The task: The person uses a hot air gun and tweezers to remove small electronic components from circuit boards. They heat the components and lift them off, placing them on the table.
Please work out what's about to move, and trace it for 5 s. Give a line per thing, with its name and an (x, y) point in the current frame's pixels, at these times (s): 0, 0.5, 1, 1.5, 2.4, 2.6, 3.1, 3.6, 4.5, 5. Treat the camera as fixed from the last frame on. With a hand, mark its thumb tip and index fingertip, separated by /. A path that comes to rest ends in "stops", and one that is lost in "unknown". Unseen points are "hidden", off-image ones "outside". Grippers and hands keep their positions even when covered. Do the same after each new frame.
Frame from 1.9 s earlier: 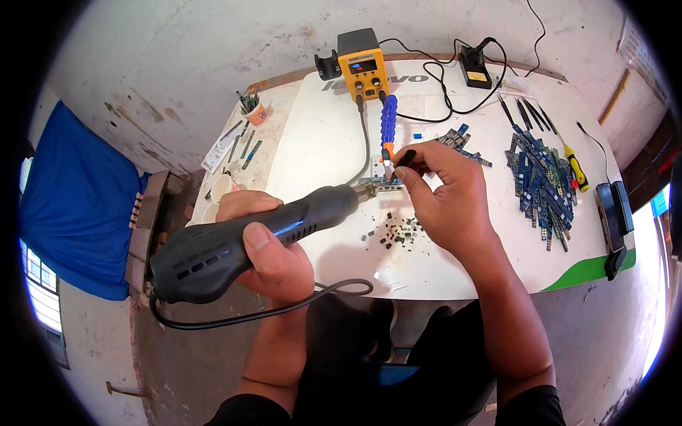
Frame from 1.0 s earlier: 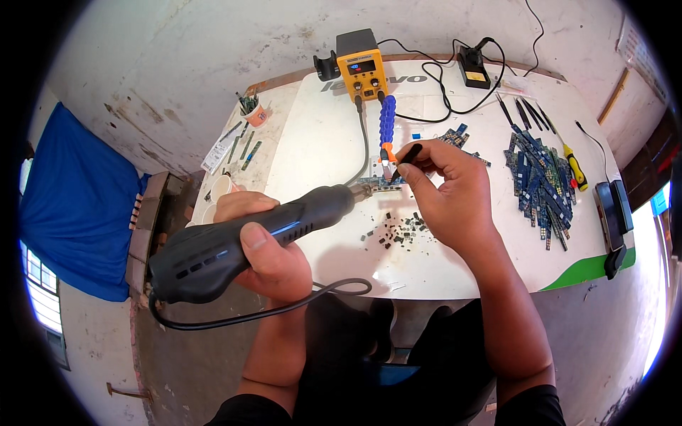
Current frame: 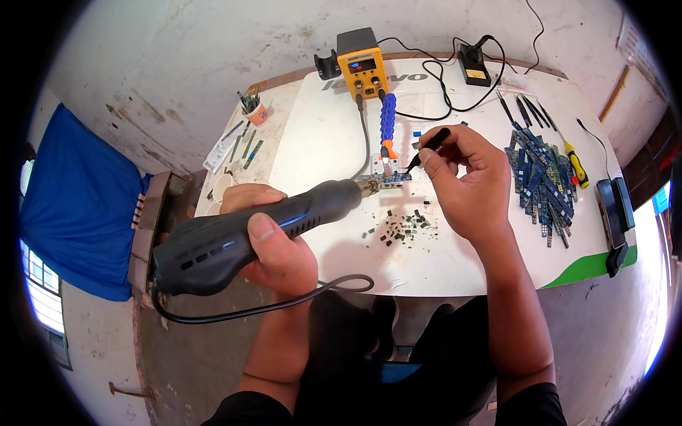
black hot air gun: (259, 230) (261, 226) (250, 155) (274, 92) (282, 95) (283, 96) (274, 99) stops
black curved tweezers: (425, 150) (428, 149) (432, 147) (437, 144) (438, 143) (437, 144) (409, 159) (406, 161) stops
left hand: (261, 214)/(271, 197) (260, 210)/(272, 193) (264, 118)/(277, 130) (309, 58)/(311, 87) (317, 64)/(318, 84) (317, 69)/(321, 88) (307, 70)/(311, 96) stops
right hand: (428, 157)/(427, 144) (429, 153)/(428, 142) (433, 151)/(433, 142) (437, 146)/(439, 137) (438, 146)/(440, 135) (437, 147)/(439, 135) (411, 169)/(410, 152) (407, 171)/(406, 155) stops

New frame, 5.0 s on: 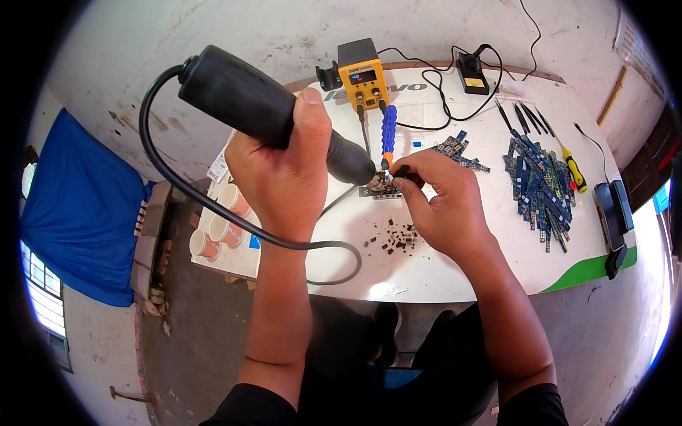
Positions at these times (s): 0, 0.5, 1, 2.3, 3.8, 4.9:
black hot air gun: (279, 118) (259, 131) (263, 151) (272, 135) (268, 133) (260, 155)
left hand: (309, 92)/(316, 111) (285, 102)/(290, 122) (289, 121)/(290, 139) (305, 109)/(301, 130) (306, 110)/(304, 134) (297, 128)/(293, 147)

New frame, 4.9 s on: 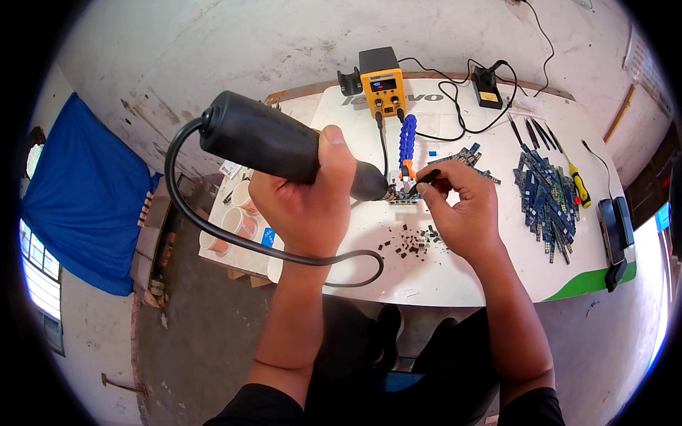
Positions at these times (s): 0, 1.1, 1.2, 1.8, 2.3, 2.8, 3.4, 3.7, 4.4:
black hot air gun: (296, 152) (289, 153) (287, 154) (316, 184) (316, 198) (320, 190) (323, 176) (325, 173) (329, 158)
black curved tweezers: (423, 182) (417, 185) (417, 185) (446, 211) (456, 202) (456, 200) (457, 198) (458, 197) hidden
left hand: (336, 130)/(328, 147) (320, 128)/(315, 142) (318, 129)/(314, 142) (344, 163)/(347, 166) (353, 174)/(345, 175) (347, 163)/(338, 160) (352, 157)/(338, 151) (346, 149)/(343, 145) (360, 134)/(356, 146)
right hand: (424, 189)/(425, 177) (420, 192)/(418, 180) (420, 192)/(418, 180) (449, 217)/(448, 211) (459, 205)/(456, 198) stops

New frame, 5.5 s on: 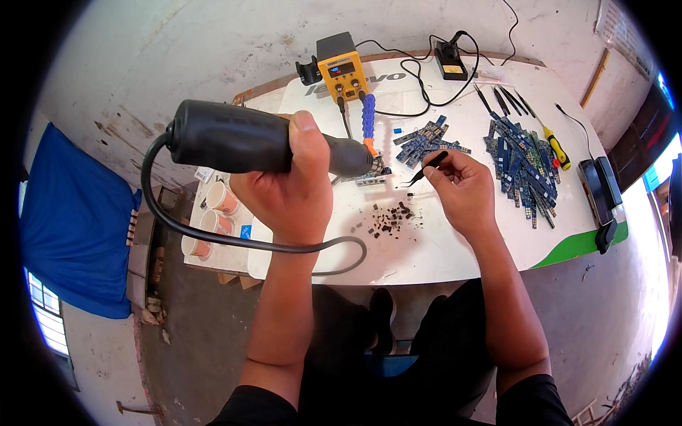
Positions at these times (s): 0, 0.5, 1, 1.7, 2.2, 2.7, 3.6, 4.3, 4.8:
black curved tweezers: (427, 168) (427, 169) (431, 161) (413, 163) (408, 166) (405, 170) stops
right hand: (427, 172)/(425, 166) (428, 172)/(425, 165) (431, 165)/(432, 156) (414, 169)/(417, 158) (409, 173)/(410, 159) (407, 175)/(407, 164) stops

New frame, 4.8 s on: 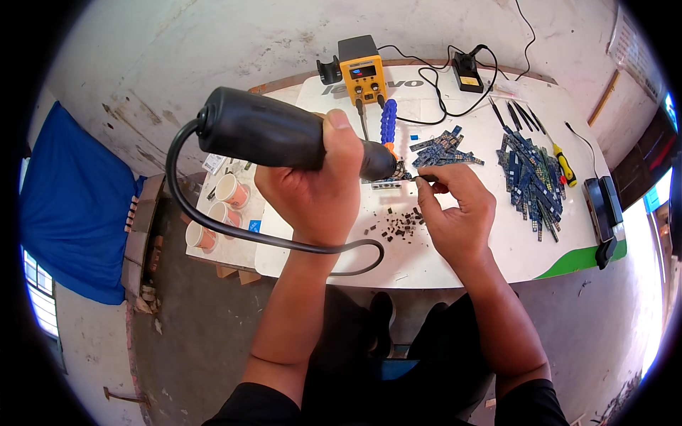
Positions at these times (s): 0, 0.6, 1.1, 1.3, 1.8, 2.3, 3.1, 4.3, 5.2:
black hot air gun: (302, 138) (251, 140) (293, 95) (300, 84) (324, 72) stops
black curved tweezers: (423, 178) (430, 194) (445, 185) (445, 182) (466, 172) (474, 168) (434, 173) (439, 173) (379, 211)
narrow blue circuit board: (392, 178) (392, 178) (392, 178) (392, 178) (392, 178) (392, 178) (392, 179) (395, 181) (319, 232)
left hand: (338, 114)/(334, 130) (268, 111)/(270, 112) (310, 98)/(300, 75) (311, 89)/(309, 69) (314, 78)/(327, 58) (318, 86)/(329, 62) (366, 127)/(362, 152) (388, 147)/(383, 160) (325, 342)/(328, 343)
right hand: (425, 184)/(425, 174) (430, 198)/(431, 190) (447, 184)/(448, 180) (447, 182)/(447, 178) (468, 171)/(468, 168) (475, 168)/(474, 165) (439, 170)/(438, 170) (439, 169)/(439, 169) (384, 205)/(384, 203)

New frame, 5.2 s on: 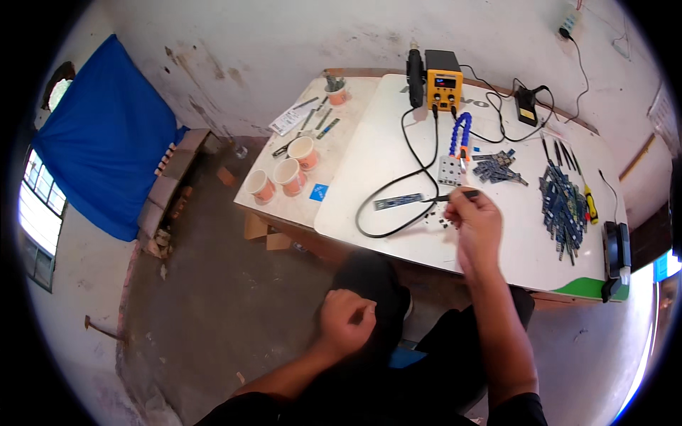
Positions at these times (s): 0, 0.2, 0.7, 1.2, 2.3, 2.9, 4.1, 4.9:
black curved tweezers: (448, 197) (447, 205) (571, 253) (613, 212) (578, 215) (556, 213) (459, 203) (468, 191)
narrow blue circuit board: (399, 200) (398, 208) (549, 231) (598, 197) stops
narrow blue circuit board: hidden hidden hidden hidden hidden (535, 210) (458, 186) (465, 174)
left hand: (369, 305)/(372, 306) (365, 299)/(369, 301) (358, 299)/(361, 301) (358, 295)/(359, 299) (358, 298)/(360, 300) (361, 297)/(362, 299) (466, 146)/(460, 161) (471, 149)/(469, 158)
right hand: (454, 193)/(453, 192) (451, 201)/(450, 201) (574, 253)/(573, 253) (615, 209)/(614, 210) (571, 209)/(571, 210) (553, 213)/(556, 210) (468, 237)/(461, 223) (476, 228)/(469, 213)

